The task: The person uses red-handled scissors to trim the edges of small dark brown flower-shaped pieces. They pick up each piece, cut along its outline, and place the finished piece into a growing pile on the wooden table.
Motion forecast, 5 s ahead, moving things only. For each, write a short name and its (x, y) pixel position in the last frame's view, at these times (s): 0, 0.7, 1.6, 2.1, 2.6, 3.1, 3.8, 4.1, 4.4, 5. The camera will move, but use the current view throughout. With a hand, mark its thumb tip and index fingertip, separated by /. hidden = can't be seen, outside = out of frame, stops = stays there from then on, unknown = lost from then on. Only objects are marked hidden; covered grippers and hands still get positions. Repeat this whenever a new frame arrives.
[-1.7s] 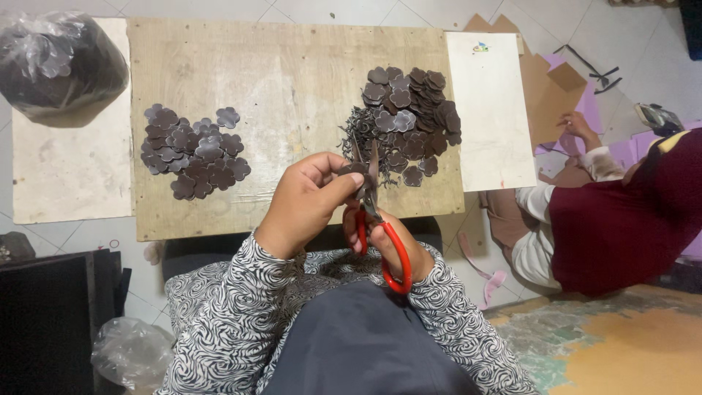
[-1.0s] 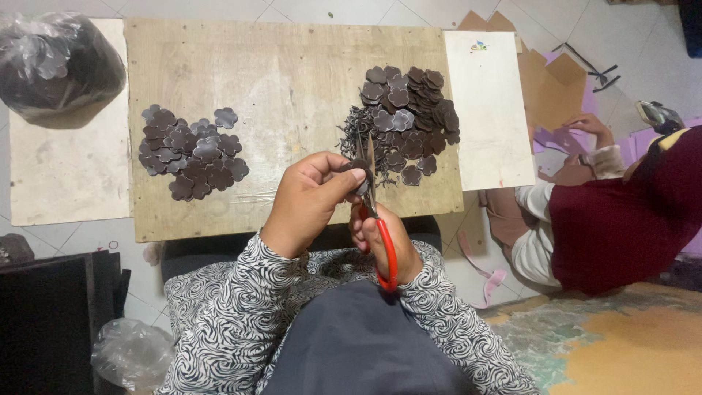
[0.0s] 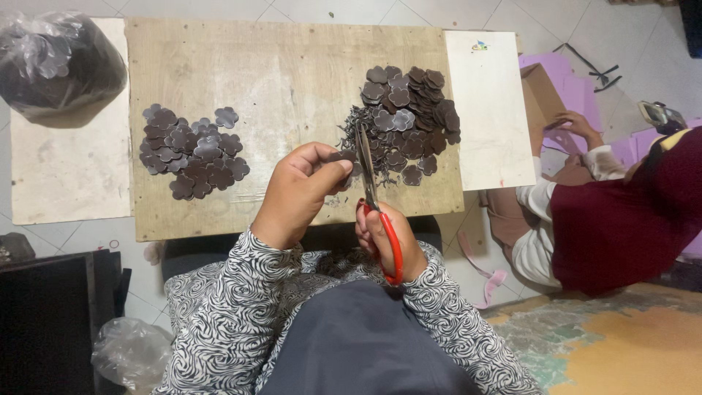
red-handled scissors: (374, 206) (371, 210) (371, 207) (365, 214) (369, 210) (368, 209) (368, 210) (368, 210) (367, 213) (357, 212)
dark brown flower-shaped piece: (344, 163) (342, 167) (329, 165) (335, 157) (344, 157) (342, 156) (340, 155) (340, 156) (344, 164) (336, 164)
left hand: (344, 165)/(346, 165) (346, 165)/(347, 171) (340, 165)/(340, 160) (341, 168)/(338, 158) (350, 167)/(342, 158) (347, 167)/(339, 156) (344, 167)/(336, 156) (343, 168)/(337, 157) (348, 177)/(340, 159) (335, 173)/(328, 165)
right hand: (373, 211)/(364, 231) (366, 217)/(357, 230) (366, 215)/(357, 229) (360, 223)/(350, 230) (361, 217)/(353, 227) (364, 216)/(358, 230) (362, 217)/(359, 230) (363, 219)/(359, 233) (362, 225)/(356, 232) (347, 223)/(348, 228)

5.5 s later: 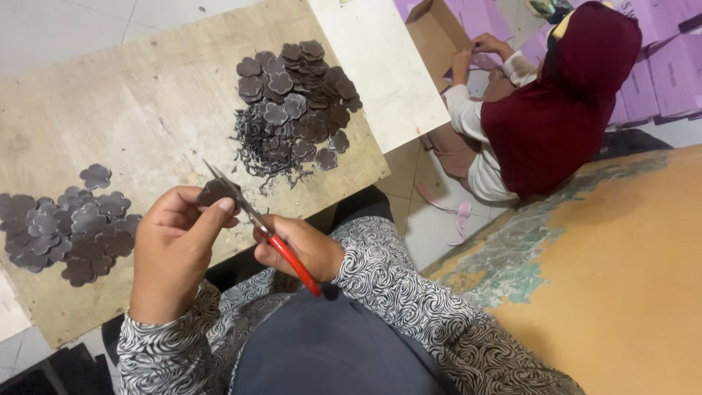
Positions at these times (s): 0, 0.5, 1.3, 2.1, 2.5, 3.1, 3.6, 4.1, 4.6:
red-handled scissors: (264, 228) (264, 230) (268, 231) (264, 232) (261, 234) (267, 233) (271, 232) (271, 231) (279, 227)
dark brown flower-shaped piece: (217, 196) (218, 194) (231, 201) (222, 201) (214, 203) (225, 200) (232, 202) (239, 201) (240, 202)
left hand: (225, 204)/(221, 199) (219, 198)/(215, 192) (229, 204)/(226, 198) (226, 204)/(219, 197) (213, 204)/(207, 198) (220, 204)/(216, 196) (231, 201)/(231, 198) (236, 199)/(236, 194) (240, 198)/(239, 196)
right hand: (257, 253)/(264, 248) (254, 254)/(262, 249) (266, 253)/(260, 248) (263, 258)/(256, 253) (253, 261)/(260, 255) (262, 264)/(261, 252) (271, 252)/(264, 252) (274, 251)/(254, 247) (276, 242)/(271, 247)

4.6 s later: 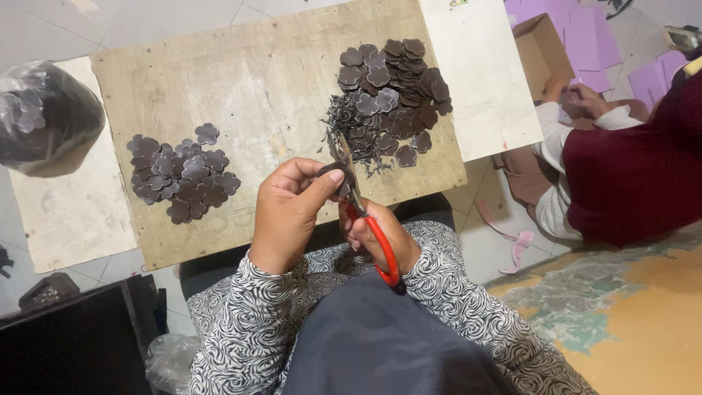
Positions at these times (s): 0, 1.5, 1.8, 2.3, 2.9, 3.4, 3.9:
dark brown flower-shaped piece: (333, 179) (316, 171) (314, 171) (315, 169) (312, 172) (305, 165) (299, 167)
left hand: (334, 176)/(333, 174) (323, 171)/(323, 178) (322, 171)/(324, 179) (321, 170)/(325, 176) (320, 173)/(322, 179) (313, 168)/(317, 162) (307, 171)/(312, 165)
right hand: (359, 223)/(347, 228) (352, 226)/(341, 228) (348, 225)/(343, 229) (345, 217)/(345, 225) (342, 217)/(344, 230) (349, 215)/(344, 224) (343, 229)/(339, 230)

